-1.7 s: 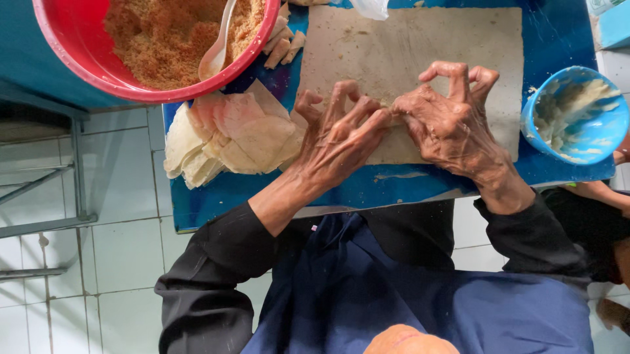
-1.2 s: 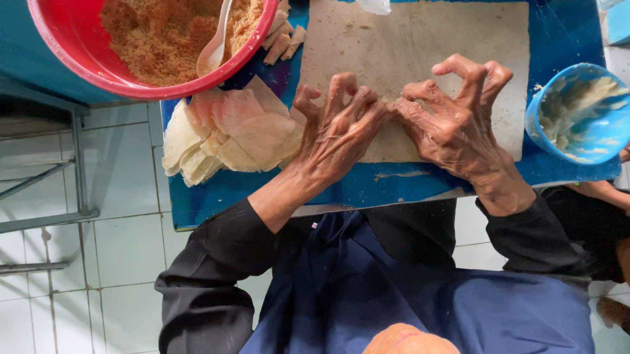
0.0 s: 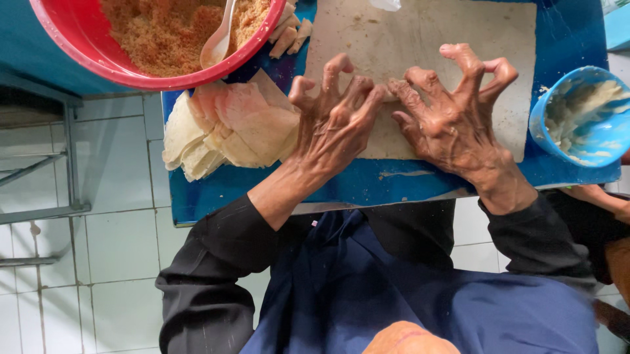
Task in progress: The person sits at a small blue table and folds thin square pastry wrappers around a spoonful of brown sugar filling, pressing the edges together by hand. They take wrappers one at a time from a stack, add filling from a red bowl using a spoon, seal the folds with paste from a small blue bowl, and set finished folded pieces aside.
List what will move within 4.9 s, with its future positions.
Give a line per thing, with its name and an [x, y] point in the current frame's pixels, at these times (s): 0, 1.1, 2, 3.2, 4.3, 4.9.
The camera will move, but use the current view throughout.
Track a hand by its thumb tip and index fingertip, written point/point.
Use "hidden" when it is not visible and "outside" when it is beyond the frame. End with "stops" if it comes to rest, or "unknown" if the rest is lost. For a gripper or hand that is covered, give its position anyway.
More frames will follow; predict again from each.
small rolled pastry: [388, 93] hidden [288, 47] stops
thin pastry wrapper: hidden hidden [325, 92] [399, 117] stops
left hand: [365, 106]/[377, 92] [306, 8]/outside [306, 82]/[296, 47] [363, 141]/[372, 123] [360, 134]/[370, 126] [366, 133]/[373, 123]
right hand: [400, 114]/[406, 91] [310, 55]/[293, 17] [345, 98]/[333, 91] [549, 148]/[572, 133] [533, 154]/[558, 140] [532, 157]/[555, 129]

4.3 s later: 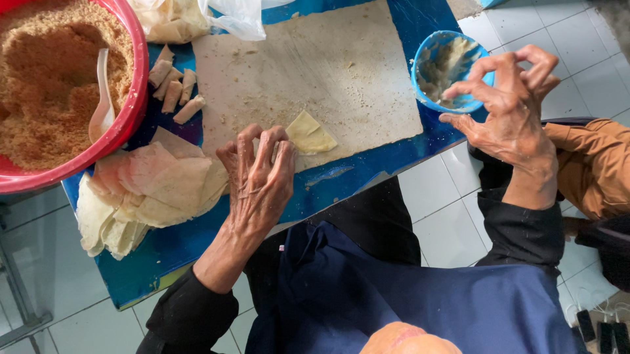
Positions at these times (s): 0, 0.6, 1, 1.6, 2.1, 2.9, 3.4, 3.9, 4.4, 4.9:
white plastic spoon: [103, 101] [103, 101] [103, 101] [103, 101] [103, 101] [103, 101] [103, 101] [103, 101] [92, 96] [85, 74]
left hand: [285, 158]/[289, 149] [289, 156]/[290, 146] [286, 158]/[290, 147] [287, 158]/[291, 146] [294, 155]/[287, 143] [303, 154]/[292, 148] [301, 150]/[287, 147] [292, 148]/[283, 139] [296, 139]/[288, 118] [301, 139]/[297, 117]
right hand: [443, 123]/[456, 105] [443, 125]/[449, 96] [443, 124]/[457, 108] [436, 123]/[459, 110] [341, 139]/[326, 126] [330, 123]/[310, 116] [343, 142]/[331, 141] [346, 128]/[343, 125] [133, 70]/[112, 39] [120, 39]/[130, 38]

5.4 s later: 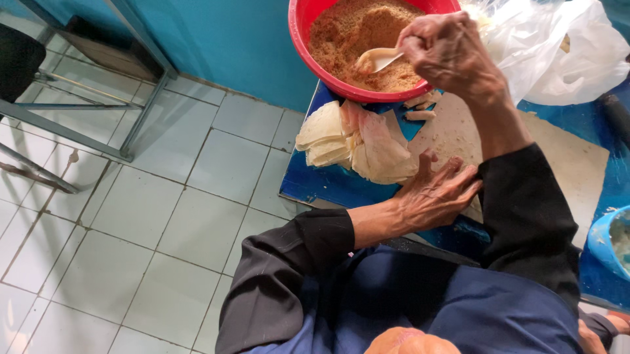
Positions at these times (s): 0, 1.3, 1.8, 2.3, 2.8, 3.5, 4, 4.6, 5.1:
white plastic spoon: [384, 58] [416, 66] [418, 66] [378, 54] [438, 66] [452, 65] [454, 65] [500, 133] [509, 206]
thin pastry wrapper: hidden [489, 184] [483, 198] [485, 196] [486, 193] [484, 197] [485, 198] [489, 203] [486, 206]
left hand: [458, 199]/[476, 180] [456, 201]/[473, 184] [456, 201]/[471, 183] [453, 205]/[458, 186] [460, 200]/[472, 183] [457, 198]/[469, 183] [457, 198]/[468, 184] [465, 202]/[475, 177] [459, 202]/[462, 190]
right hand: [415, 33]/[402, 44] [452, 47]/[441, 53] [448, 49]/[438, 56] [394, 36]/[392, 51] [474, 56]/[463, 59] [487, 50]/[472, 58] [489, 54]/[482, 64] [544, 136]/[531, 135] [536, 224]/[532, 212]

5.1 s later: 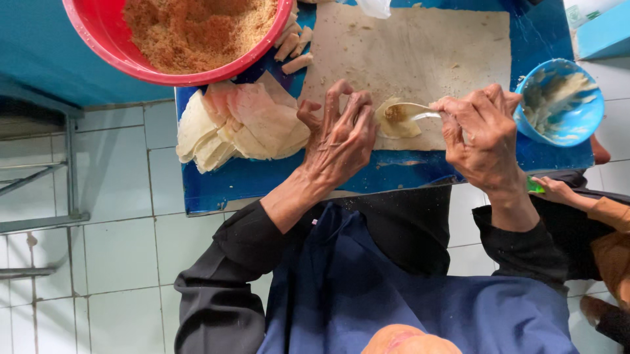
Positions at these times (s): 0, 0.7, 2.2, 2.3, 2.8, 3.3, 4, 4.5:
white plastic spoon: [413, 112] [412, 118] [250, 41] stops
left hand: [371, 127]/[368, 115] [368, 127]/[370, 120] [370, 122]/[370, 117] [372, 123]/[372, 116] [373, 124]/[379, 116] [381, 128]/[386, 110] [381, 130]/[388, 119] [380, 132]/[388, 122]
right hand: [447, 117]/[437, 108] [458, 138]/[442, 128] [419, 141]/[423, 133] [419, 136]/[422, 134] [416, 142]/[420, 132] [419, 134]/[422, 133] stops

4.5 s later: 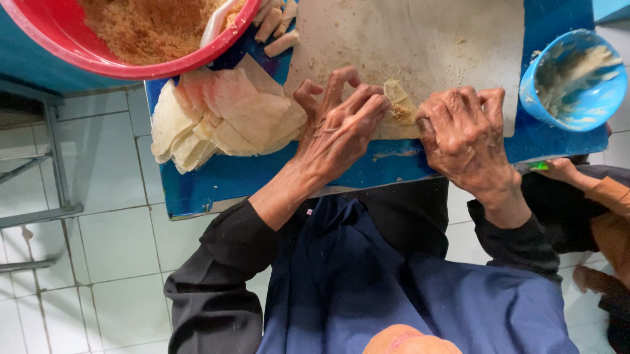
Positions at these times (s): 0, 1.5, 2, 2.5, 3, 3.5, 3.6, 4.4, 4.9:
thin pastry wrapper: [400, 104] [401, 106] [394, 100] [391, 101] [387, 98] [385, 91] [386, 90] [391, 94] [390, 95]
left hand: [377, 115]/[387, 105] [375, 118]/[384, 109] [372, 122]/[383, 114] [375, 118]/[381, 110] [370, 118]/[375, 111] [376, 111]/[381, 100] stops
right hand: [423, 117]/[426, 112] [418, 120]/[424, 112] [406, 120]/[402, 108] [401, 119]/[398, 110] [381, 131]/[390, 111] [391, 104]/[392, 98] [391, 106]/[391, 97] [389, 116]/[399, 100] [394, 111]/[398, 102]

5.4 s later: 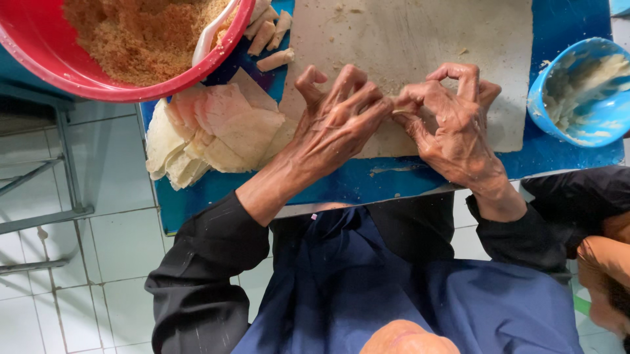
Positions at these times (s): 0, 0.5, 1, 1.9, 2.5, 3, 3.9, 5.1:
thin pastry wrapper: [393, 104] [397, 105] [396, 101] [396, 84] [394, 83] [383, 82] hidden hidden
thin pastry wrapper: hidden hidden hidden hidden hidden hidden [256, 133] [243, 127]
left hand: [375, 119]/[386, 106] [380, 119]/[387, 105] [374, 113]/[387, 97] [365, 112]/[381, 81] [380, 97]/[381, 83] [381, 151]/[383, 108] [236, 153]/[221, 136] [224, 153]/[201, 125]
right hand: [396, 121]/[402, 102] [401, 115]/[406, 108] [403, 108]/[409, 101] [403, 115]/[412, 87] [403, 96]/[405, 87] [387, 96]/[381, 68] [262, 125]/[256, 106] [255, 105]/[244, 73]

